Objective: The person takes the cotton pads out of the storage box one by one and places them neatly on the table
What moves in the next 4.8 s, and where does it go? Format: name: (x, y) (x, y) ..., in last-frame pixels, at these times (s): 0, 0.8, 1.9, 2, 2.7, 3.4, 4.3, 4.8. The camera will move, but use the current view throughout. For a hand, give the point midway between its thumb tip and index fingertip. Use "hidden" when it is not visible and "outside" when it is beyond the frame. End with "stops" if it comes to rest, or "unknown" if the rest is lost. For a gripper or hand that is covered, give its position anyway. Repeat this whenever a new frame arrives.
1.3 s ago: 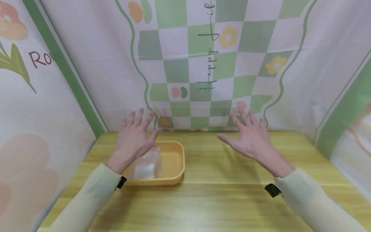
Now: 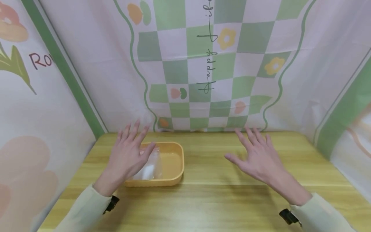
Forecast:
yellow plastic storage box: (152, 164) (152, 164) (150, 164) (150, 164) (155, 164) (161, 164) (164, 164) (164, 163)
left hand: (159, 135) (141, 146) (129, 164) (129, 166) (133, 167) (140, 167) (143, 165) (144, 164)
right hand: (240, 142) (243, 158) (244, 187) (243, 189) (241, 188) (230, 173) (189, 153) (182, 154)

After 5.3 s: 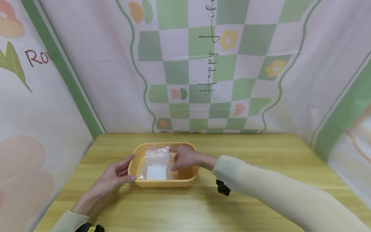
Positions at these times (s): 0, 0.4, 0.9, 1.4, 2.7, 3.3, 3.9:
cotton pad in clear zip bag: (157, 164) (157, 164) (155, 164) (155, 163) (157, 162) (168, 158) (190, 147)
right hand: (178, 160) (173, 160) (174, 161) (171, 160) (170, 156) (178, 149) (201, 138)

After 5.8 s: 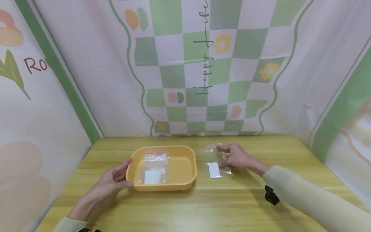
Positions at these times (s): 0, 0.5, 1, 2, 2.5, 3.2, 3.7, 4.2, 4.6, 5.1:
cotton pad in clear zip bag: (216, 161) (213, 162) (214, 163) (209, 152) stops
right hand: (225, 155) (225, 156) (225, 157) (223, 150) (208, 152) (185, 156) (179, 159) (176, 163) (175, 165) (167, 163)

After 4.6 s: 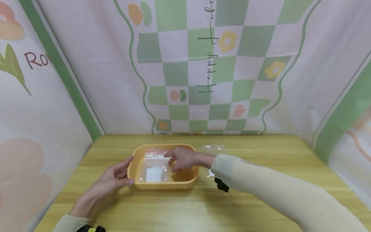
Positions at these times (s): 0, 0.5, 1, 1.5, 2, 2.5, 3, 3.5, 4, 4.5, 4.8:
cotton pad in clear zip bag: (155, 167) (153, 166) (150, 165) (150, 164) (153, 163) (157, 160) (173, 146) (196, 141) (220, 145) (231, 154) (235, 157)
right hand: (176, 163) (169, 162) (162, 162) (161, 163) (164, 161) (168, 154) (184, 141) (210, 136) (235, 140) (245, 149) (250, 152)

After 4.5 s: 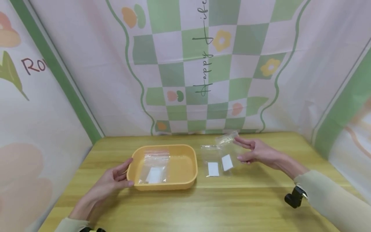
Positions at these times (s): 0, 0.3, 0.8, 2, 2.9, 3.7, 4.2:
cotton pad in clear zip bag: (229, 153) (234, 157) (238, 160) (239, 162) (235, 158) stops
right hand: (244, 147) (249, 151) (251, 156) (251, 159) (254, 159) (233, 147) (209, 145)

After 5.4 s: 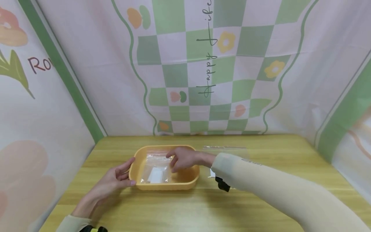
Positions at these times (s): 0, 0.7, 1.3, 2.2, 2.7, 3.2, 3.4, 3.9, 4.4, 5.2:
cotton pad in clear zip bag: (157, 169) (154, 168) (154, 167) (158, 165) (166, 163) (181, 152) (191, 148) (221, 146) (250, 152) (262, 160)
right hand: (177, 165) (169, 162) (166, 165) (171, 159) (176, 153) (191, 141) (202, 137) (234, 136) (263, 141) (274, 151)

